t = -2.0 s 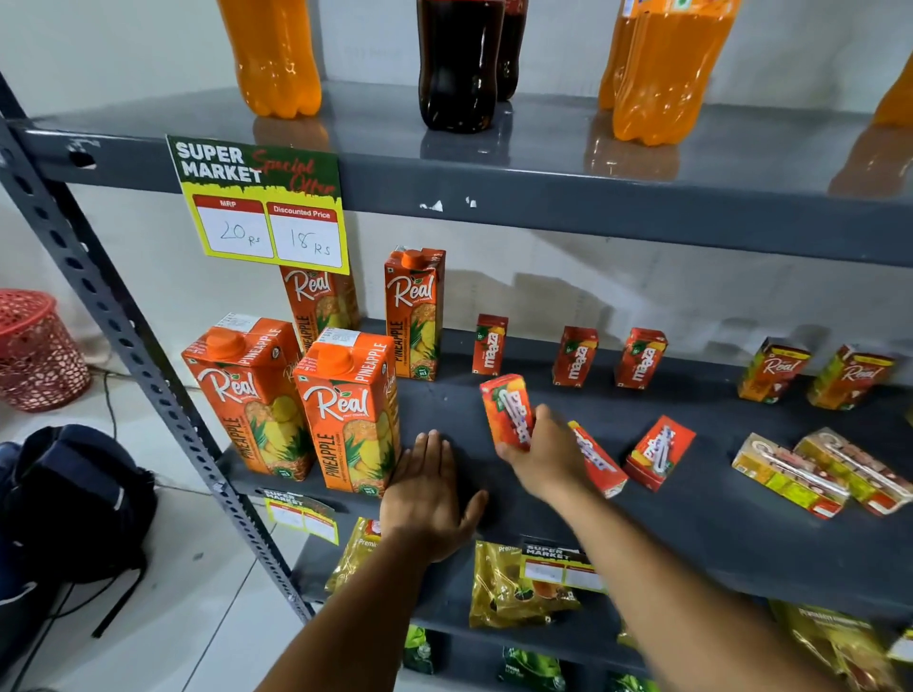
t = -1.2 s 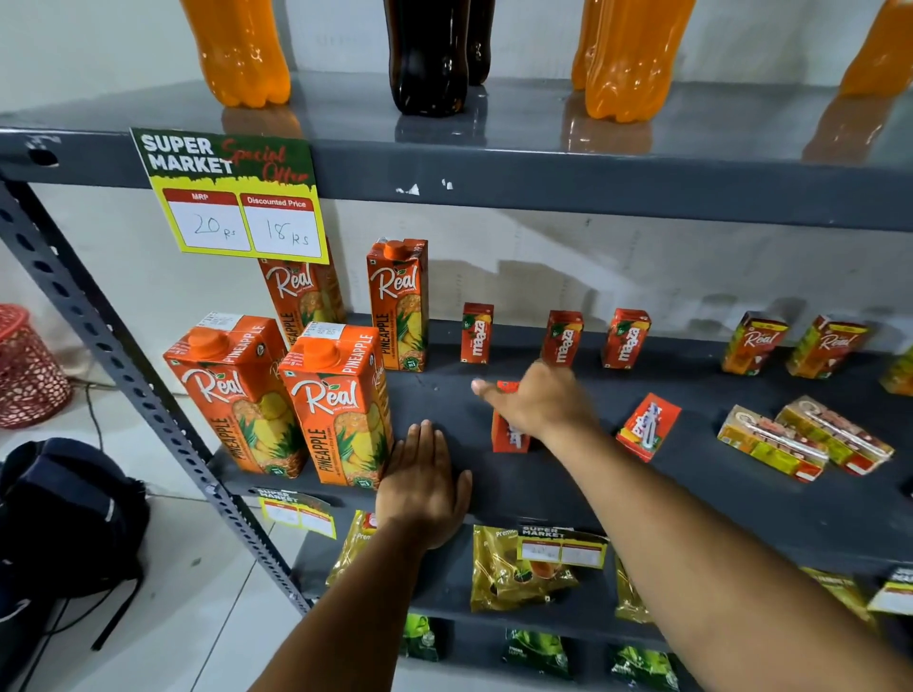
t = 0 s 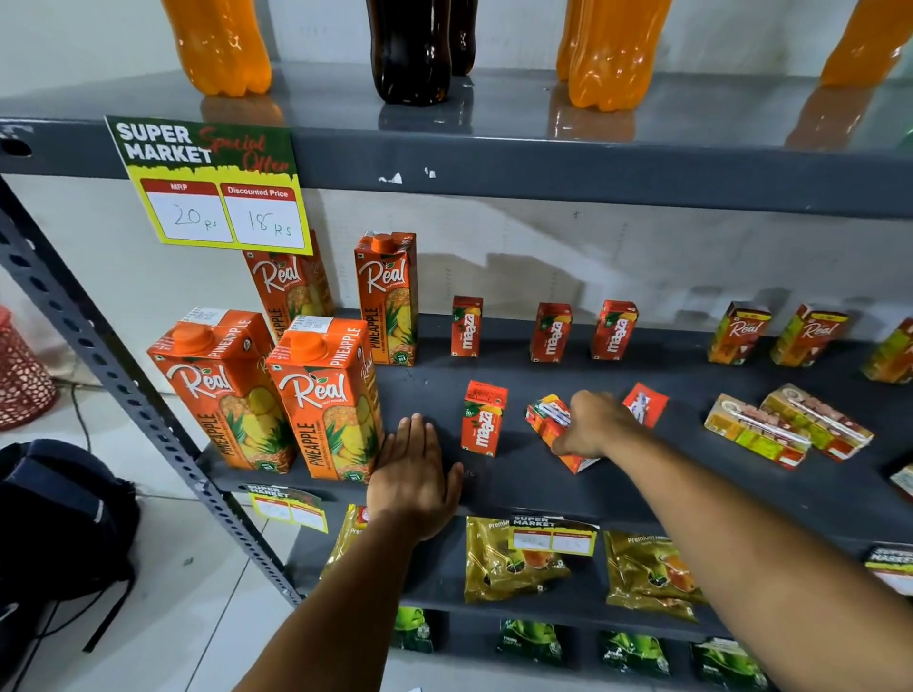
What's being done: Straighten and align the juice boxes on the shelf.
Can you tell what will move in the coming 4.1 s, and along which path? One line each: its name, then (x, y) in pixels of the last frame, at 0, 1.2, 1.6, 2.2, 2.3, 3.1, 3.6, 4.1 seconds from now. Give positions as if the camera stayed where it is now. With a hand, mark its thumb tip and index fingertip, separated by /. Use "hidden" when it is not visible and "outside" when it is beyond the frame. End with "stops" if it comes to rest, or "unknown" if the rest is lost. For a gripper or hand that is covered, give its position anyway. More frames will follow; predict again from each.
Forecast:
small red Maaza juice box: (559, 431) (553, 417) (564, 420) (564, 411) stops
left hand: (458, 461)/(426, 416) (458, 460)/(425, 418) (458, 460)/(424, 418) (457, 458)/(423, 417) (458, 461)/(424, 419) (459, 460)/(422, 420) (459, 460)/(424, 420) (467, 476)/(433, 450)
right hand: (549, 449)/(576, 424) (550, 410)/(550, 366) (570, 404)/(534, 394) (581, 417)/(636, 429) (589, 424)/(631, 431) (654, 385)/(612, 374) (619, 383)/(655, 377) (793, 382)/(814, 371)

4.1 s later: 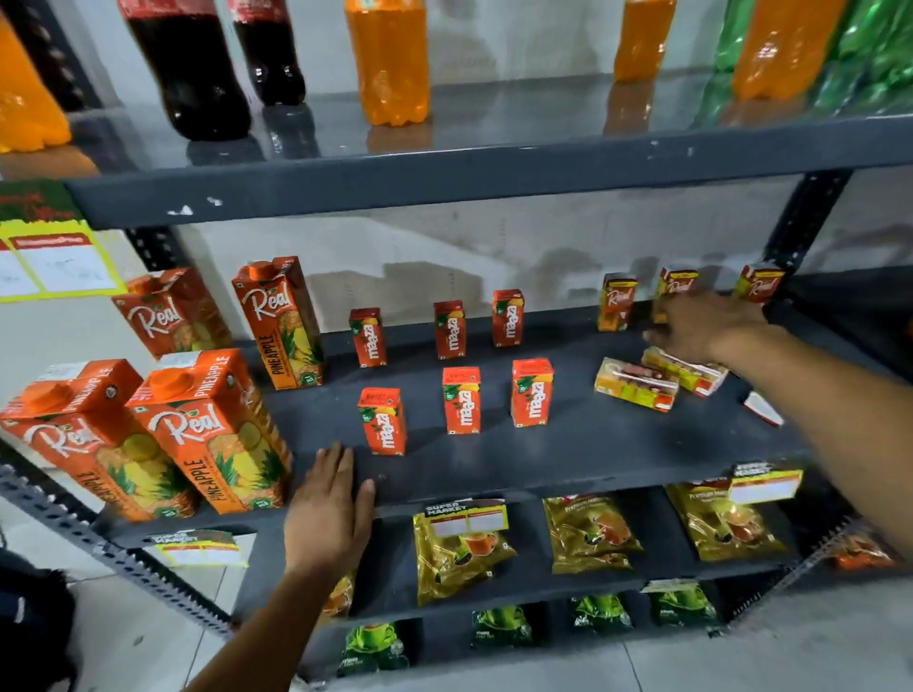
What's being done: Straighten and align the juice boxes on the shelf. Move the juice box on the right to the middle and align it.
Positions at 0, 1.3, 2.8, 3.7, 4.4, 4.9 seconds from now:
small orange Real juice box: (763, 407) (790, 347) (841, 341) stops
small orange Real juice box: (685, 370) (685, 370) (685, 370) (713, 360) (707, 353) (718, 355)
left hand: (372, 479)/(346, 461) (629, 429)/(585, 400) stops
right hand: (642, 336)/(662, 324) (767, 367)/(774, 341) (789, 340)/(746, 298) (732, 332)/(691, 332) (729, 346)/(698, 315) (689, 327)/(706, 307)

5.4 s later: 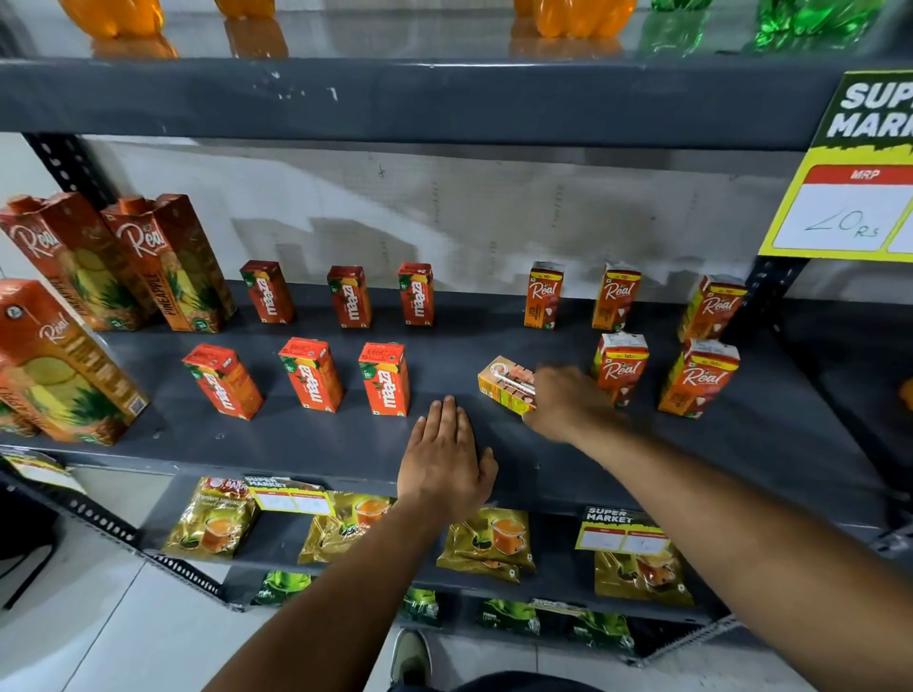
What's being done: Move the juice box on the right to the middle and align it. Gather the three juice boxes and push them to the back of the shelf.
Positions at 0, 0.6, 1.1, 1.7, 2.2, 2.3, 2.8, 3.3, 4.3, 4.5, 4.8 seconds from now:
small orange Real juice box: (698, 378) (698, 378) (698, 378) (698, 378) (674, 375) (666, 374) (659, 373) (660, 377) (672, 443) (669, 444) (677, 458)
small orange Real juice box: (619, 368) (619, 368) (619, 368) (619, 368) (619, 368) (619, 368) (616, 370) (617, 372) (638, 447) (638, 448) (645, 450)
small orange Real juice box: (511, 385) (525, 381) (527, 371) (530, 367) (549, 364) (559, 366) (573, 364) (574, 366) (586, 439) (586, 440) (593, 444)
left hand: (486, 443)/(457, 400) (485, 443)/(456, 400) (485, 443)/(456, 401) (516, 422)/(470, 368) (557, 406)/(541, 373) (568, 408)/(551, 373) (599, 406)/(570, 372) (604, 410)/(574, 375) (612, 489)/(581, 434) (611, 487)/(579, 431) (609, 495)/(545, 388)
right hand: (529, 420)/(539, 388) (539, 351)/(498, 343) (511, 365)/(534, 326) (719, 349)/(771, 294) (656, 406)/(656, 382) (649, 403)/(646, 380) (635, 411)/(636, 366) (617, 423)/(628, 377) (645, 499)/(647, 449) (647, 498)/(647, 448) (686, 529)/(722, 402)

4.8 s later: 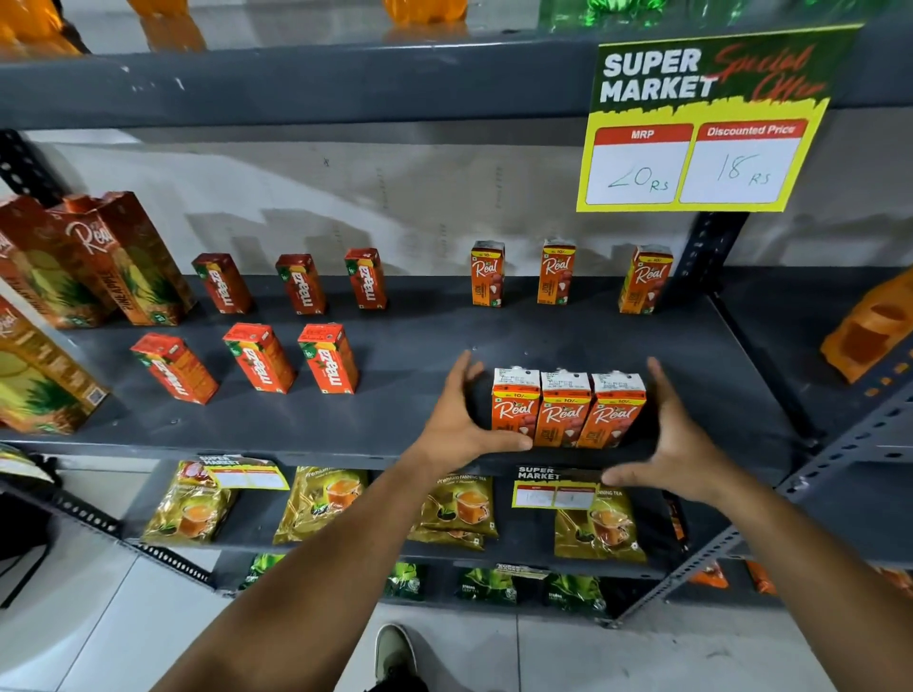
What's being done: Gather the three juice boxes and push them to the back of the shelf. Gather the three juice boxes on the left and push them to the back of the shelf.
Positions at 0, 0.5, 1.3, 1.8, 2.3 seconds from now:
small red Maaza juice box: (174, 368) (174, 368) (230, 358) (242, 365) (223, 399)
small red Maaza juice box: (260, 357) (260, 357) (260, 357) (250, 365) (232, 399)
small red Maaza juice box: (328, 358) (328, 358) (313, 360) (289, 367) (277, 401)
left hand: (528, 451)/(478, 359) (175, 404)/(131, 383) (231, 388)/(236, 356) (240, 396)/(252, 363) (220, 435)/(233, 400)
right hand: (601, 479)/(638, 362) (441, 557)/(432, 511) (297, 397)/(305, 366) (250, 408)/(277, 375) (255, 445)/(257, 414)

